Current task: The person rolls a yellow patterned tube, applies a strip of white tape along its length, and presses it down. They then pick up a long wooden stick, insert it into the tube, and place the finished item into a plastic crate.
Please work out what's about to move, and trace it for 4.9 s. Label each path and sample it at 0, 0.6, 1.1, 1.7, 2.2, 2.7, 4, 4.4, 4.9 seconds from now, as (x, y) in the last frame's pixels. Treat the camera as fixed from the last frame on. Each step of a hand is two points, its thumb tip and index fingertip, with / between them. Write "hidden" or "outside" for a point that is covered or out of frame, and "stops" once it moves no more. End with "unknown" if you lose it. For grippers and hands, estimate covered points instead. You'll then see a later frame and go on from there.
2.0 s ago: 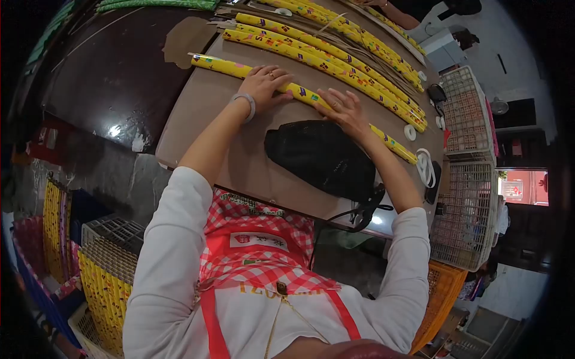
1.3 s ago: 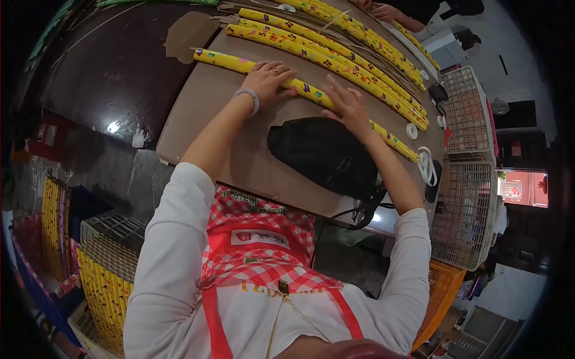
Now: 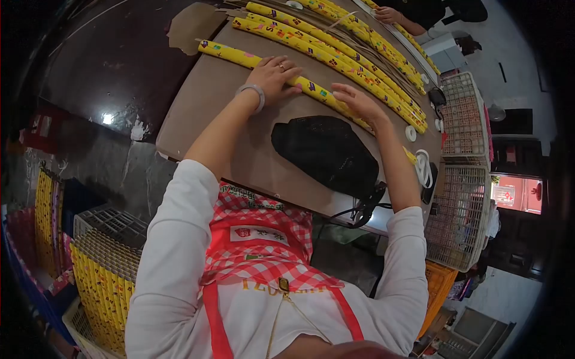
yellow patterned tube: (319, 92) (321, 94) (321, 93) (325, 96) (322, 94) (325, 97) (326, 96) (333, 100) (335, 101)
left hand: (299, 89)/(299, 70) (299, 88)/(300, 70) (299, 88)/(301, 69) (299, 90)/(299, 70) (303, 91)/(305, 69) (301, 91)/(300, 71) (287, 80)/(291, 63) (297, 89)/(300, 69) (300, 91)/(300, 72)
right hand: (334, 101)/(330, 87) (328, 102)/(328, 87) (317, 97)/(322, 86) (336, 108)/(335, 95) (335, 93)/(343, 101) (326, 116)/(335, 95) (411, 220)/(408, 214) (433, 184)/(427, 175) (448, 233)/(446, 230)

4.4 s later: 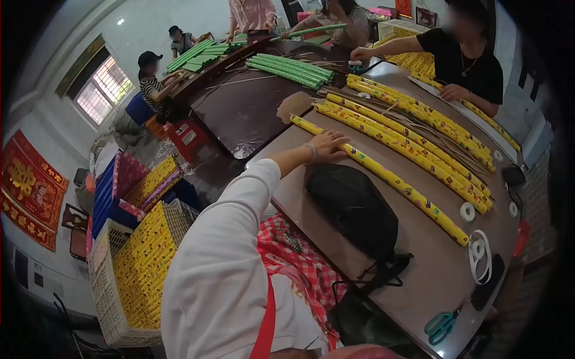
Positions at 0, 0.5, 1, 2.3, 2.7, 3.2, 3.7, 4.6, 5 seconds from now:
yellow patterned tube: (377, 169) (376, 168) (363, 159) (386, 174) (373, 164) (377, 169) (374, 168) (381, 173) (388, 180)
white tape roll: hidden hidden (436, 155) (462, 331) stops
left hand: (344, 155)/(349, 140) (345, 155)/(348, 142) (344, 154)/(347, 142) (346, 154)/(348, 141) (346, 152)/(348, 141) (345, 152)/(347, 142) (344, 152)/(348, 142) (352, 145)/(356, 138) (423, 209)/(410, 199)

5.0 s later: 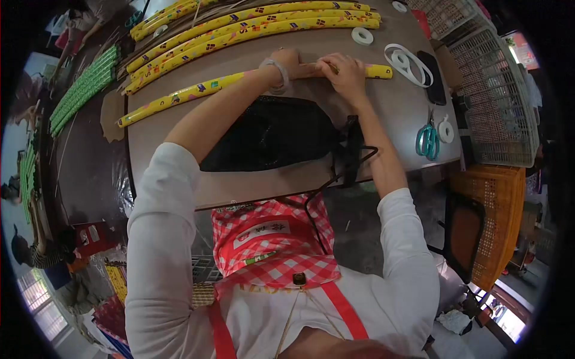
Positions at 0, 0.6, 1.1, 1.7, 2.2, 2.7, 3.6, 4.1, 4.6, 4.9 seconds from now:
yellow patterned tube: (255, 76) (261, 74) (259, 75) (256, 76) (266, 74) stops
right hand: (321, 64)/(322, 62) (322, 63)/(322, 62) (320, 69)/(321, 63) (326, 67)/(323, 60) (387, 57)/(386, 54) (369, 64)/(377, 64) (392, 64)/(393, 67) (389, 70)/(393, 66) stops

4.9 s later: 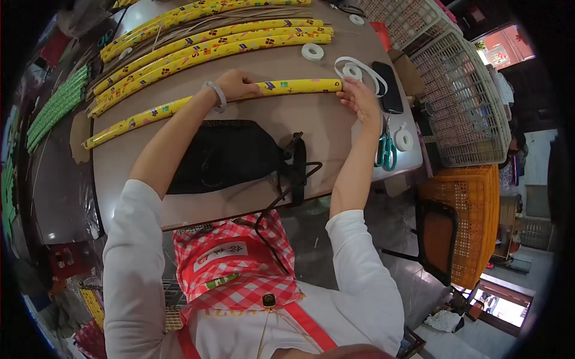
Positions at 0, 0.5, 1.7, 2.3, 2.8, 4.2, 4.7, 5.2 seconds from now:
yellow patterned tube: (214, 97) (212, 97) (182, 106) (170, 109) (169, 110) (166, 110) (161, 111) (166, 109)
left hand: (261, 93)/(250, 90) (252, 92)/(252, 85) (128, 129)/(120, 116) (129, 131)/(127, 118) (128, 131)/(126, 118) unknown
right hand: (342, 84)/(344, 78) (338, 84)/(346, 75) (297, 94)/(293, 78) (225, 104)/(208, 79) (219, 109)/(197, 100) (193, 112)/(171, 104) (187, 112)/(170, 105) (180, 101)/(188, 98)

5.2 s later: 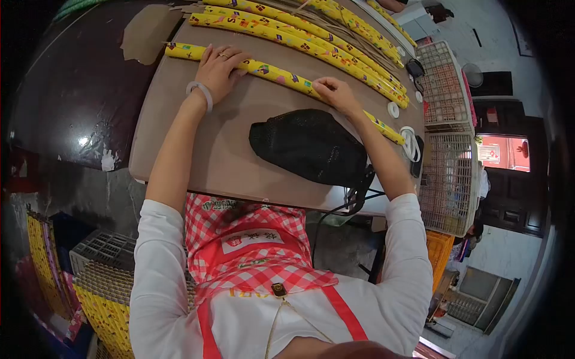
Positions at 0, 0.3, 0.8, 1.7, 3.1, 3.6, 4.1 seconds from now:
yellow patterned tube: (298, 83) (300, 84) (299, 84) (290, 81) stops
left hand: (239, 70)/(246, 56) (239, 69)/(246, 57) (238, 70)/(247, 56) (240, 71)/(248, 58) (260, 74)/(248, 58) stops
right hand: (314, 86)/(314, 86) (317, 89)/(314, 88) (316, 95)/(312, 87) (272, 69)/(274, 70) (273, 73)/(270, 69) (273, 79)/(270, 70) (275, 71)/(273, 72)

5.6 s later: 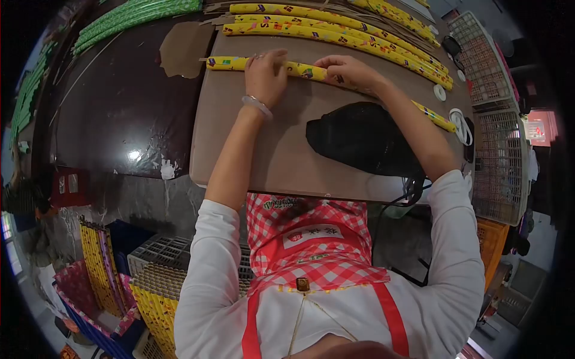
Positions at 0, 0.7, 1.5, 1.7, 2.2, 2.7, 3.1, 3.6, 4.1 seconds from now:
yellow patterned tube: (341, 80) (341, 77) (335, 77) (334, 77) (336, 78) (342, 78) (345, 79) (425, 106) (406, 158)
left hand: (287, 66)/(284, 59) (282, 60)/(274, 59) (280, 60)/(274, 59) (280, 60)/(273, 59) (281, 59)/(274, 59) (282, 59)/(273, 58) (277, 59)/(269, 53) (329, 114)/(320, 79) (395, 143)/(386, 122)
right hand: (326, 75)/(316, 69) (297, 70)/(298, 66) (302, 72)/(299, 68) (301, 71)/(299, 67) (319, 65)/(312, 58) (318, 73)/(315, 67) (374, 98)/(371, 81) (452, 161)/(462, 143) (432, 200)/(444, 184)

